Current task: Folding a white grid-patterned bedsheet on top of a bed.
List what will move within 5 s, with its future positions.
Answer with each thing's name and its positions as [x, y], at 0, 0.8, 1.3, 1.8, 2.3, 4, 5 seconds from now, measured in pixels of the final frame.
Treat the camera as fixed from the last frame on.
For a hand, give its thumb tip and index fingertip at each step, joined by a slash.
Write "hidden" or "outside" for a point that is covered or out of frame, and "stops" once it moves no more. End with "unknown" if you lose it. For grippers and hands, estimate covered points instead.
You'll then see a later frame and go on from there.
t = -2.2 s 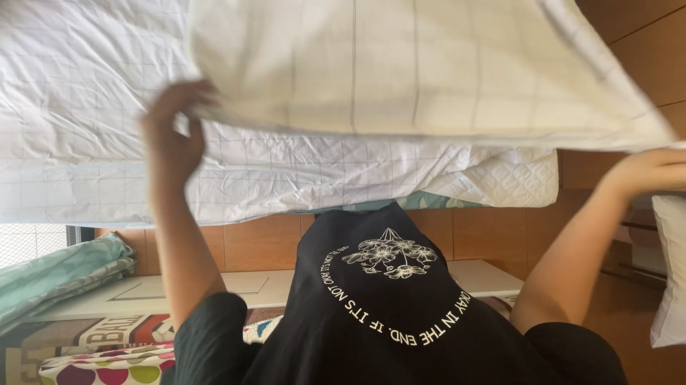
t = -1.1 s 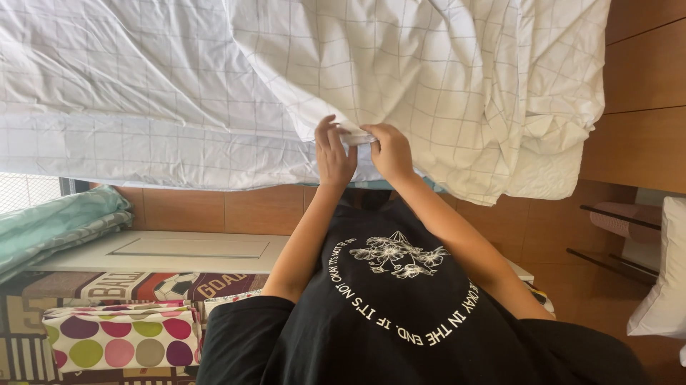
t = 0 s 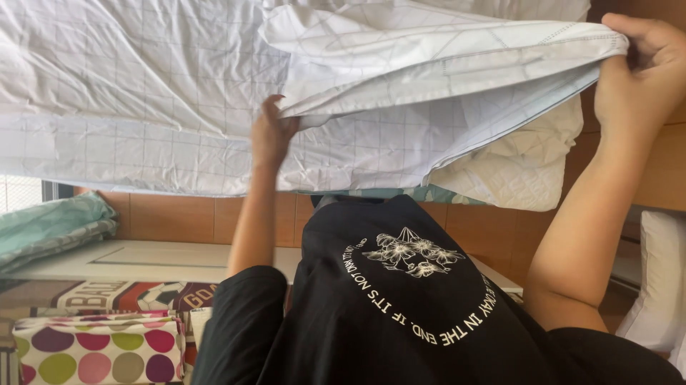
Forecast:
white grid-patterned bedsheet: [439, 59] [347, 86] [335, 119] [305, 111] [301, 116] [557, 5] [334, 120]
left hand: [297, 115]/[277, 97] [174, 163]/[174, 152] [132, 169]/[124, 163] [55, 187]/[50, 188] outside outside [171, 200]/[172, 200]
right hand: [614, 42]/[614, 20] [474, 107]/[469, 93] [352, 191]/[352, 187] [325, 173]/[315, 186] [391, 166]/[386, 160] [549, 33]/[550, 20] [433, 190]/[429, 186]

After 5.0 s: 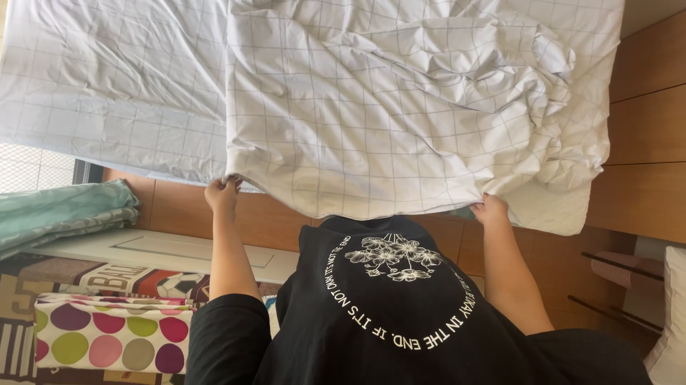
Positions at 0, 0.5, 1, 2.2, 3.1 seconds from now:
white grid-patterned bedsheet: [397, 112] [392, 96] [390, 96] [367, 58] [353, 37]
left hand: [231, 177]/[231, 177] [223, 206]/[217, 202] [258, 181]/[244, 169] [268, 11]/outside outside
right hand: [485, 193]/[479, 190] [489, 204]/[493, 207] [417, 152]/[434, 138] [339, 50]/[357, 43] outside

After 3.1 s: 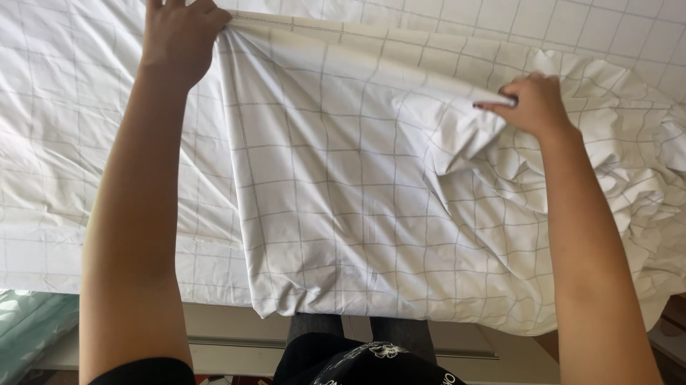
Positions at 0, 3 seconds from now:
left hand: [209, 31]/[216, 33] [239, 42]/[191, 13]
right hand: [480, 112]/[505, 105] [609, 71]/[632, 70]

